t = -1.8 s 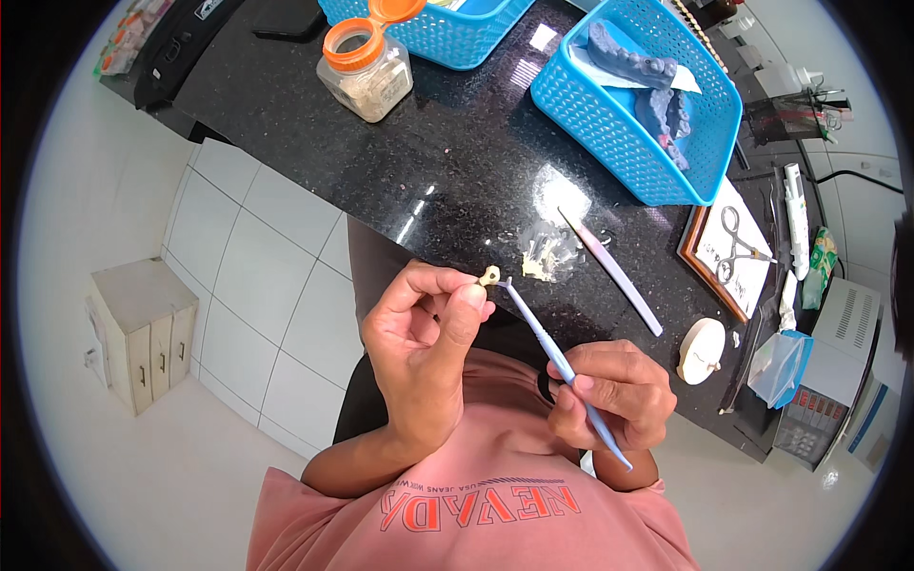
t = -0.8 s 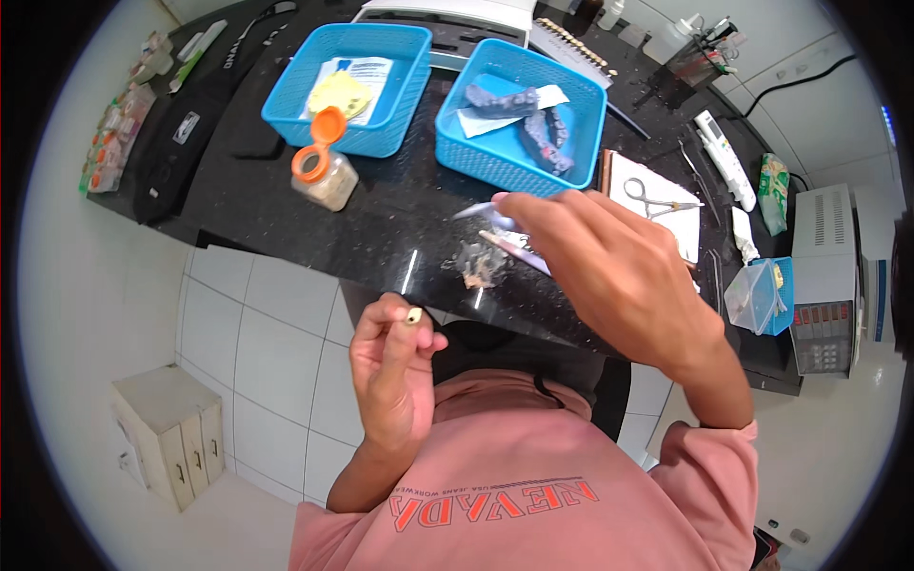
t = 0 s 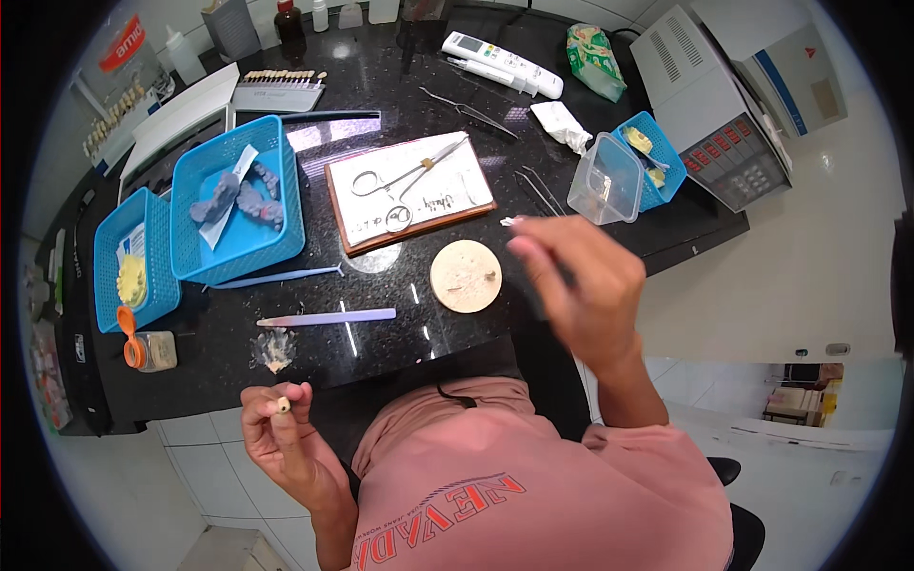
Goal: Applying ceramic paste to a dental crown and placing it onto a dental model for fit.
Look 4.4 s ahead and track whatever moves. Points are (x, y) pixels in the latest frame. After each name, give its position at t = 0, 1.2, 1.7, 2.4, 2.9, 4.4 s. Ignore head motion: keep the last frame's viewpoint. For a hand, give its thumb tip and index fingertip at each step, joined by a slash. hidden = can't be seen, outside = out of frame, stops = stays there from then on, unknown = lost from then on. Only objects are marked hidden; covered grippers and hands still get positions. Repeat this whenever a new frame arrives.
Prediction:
small ceramic dental crown: (283, 405) (416, 317) (425, 319) (438, 319) (482, 288) (502, 252)
curved metal tweezers: (546, 197) (496, 309) (486, 312) (495, 310) (530, 291) (545, 249)
left hand: (277, 405)/(276, 403) (402, 323)/(399, 325) (409, 327)/(407, 329) (423, 330)/(418, 318) (466, 301)/(463, 287) (495, 330)/(455, 299)
right hand: (514, 256)/(516, 231) (503, 317)/(501, 294) (501, 318)/(495, 300) (505, 318)/(497, 297) (528, 304)/(522, 284) (553, 258)/(543, 246)

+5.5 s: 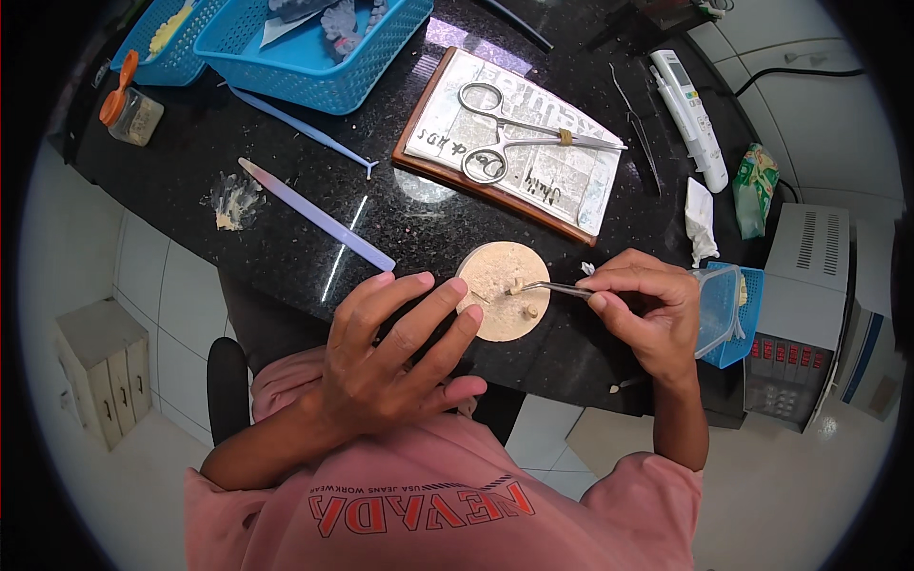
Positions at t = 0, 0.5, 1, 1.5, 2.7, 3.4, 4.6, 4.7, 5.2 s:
small ceramic dental crown: (516, 285) (502, 293) (500, 296) (500, 297) (501, 299) (502, 295) stops
curved metal tweezers: (583, 293) (571, 292) (569, 291) (569, 291) (578, 314) (579, 321) (585, 314) stops
right hand: (591, 298)/(582, 279) (590, 295)/(578, 275) (589, 293)/(576, 274) (590, 293)/(575, 274) (608, 333)/(602, 304) (612, 348)/(602, 315) (619, 344)/(605, 308) stops

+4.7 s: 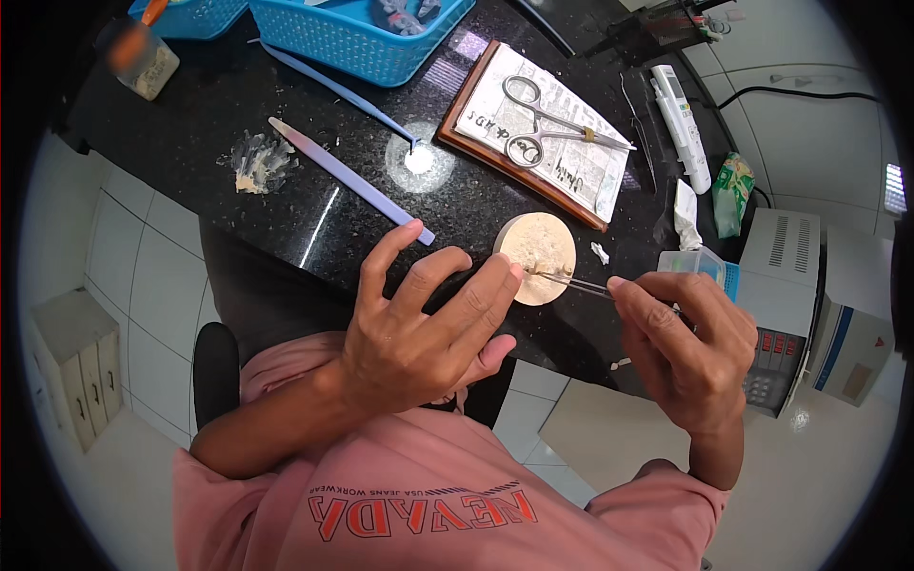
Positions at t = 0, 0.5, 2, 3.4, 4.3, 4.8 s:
scissor-handled metal forceps: (561, 127) (561, 127) (561, 127) (569, 133) (455, 278) (454, 304)
left hand: (504, 336)/(508, 275) (504, 333)/(508, 275) (502, 331)/(507, 275) (561, 156)/(586, 122) (465, 288)/(494, 251) (472, 305)/(487, 280)

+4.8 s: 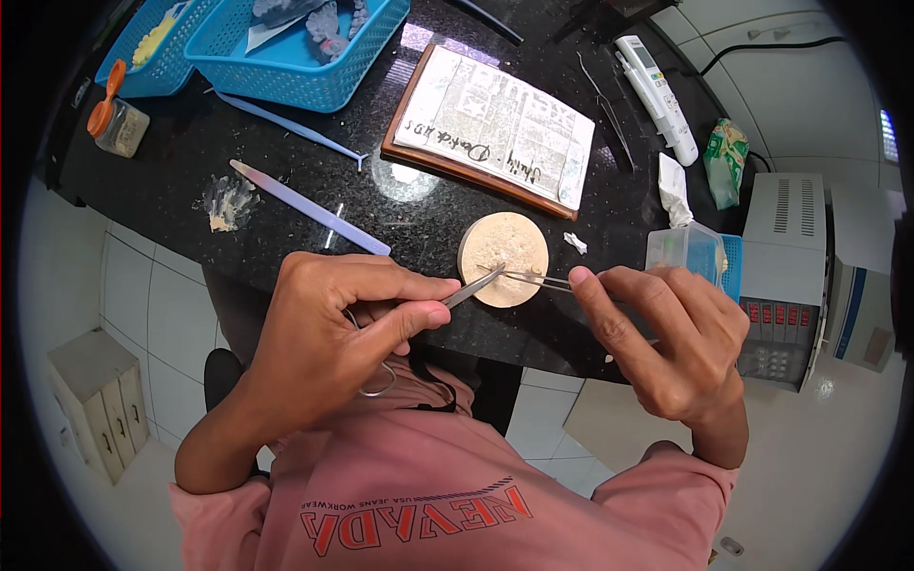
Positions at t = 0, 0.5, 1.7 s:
curved metal tweezers: (567, 285) (568, 288) (672, 230)
scissor-handled metal forceps: (426, 313) (428, 315) (376, 281)
left hand: (437, 313)/(450, 286) (433, 315)/(446, 289) (377, 284)/(387, 253)
right hand: (609, 302)/(594, 275) (609, 299)/(594, 275) (670, 258)/(683, 230)

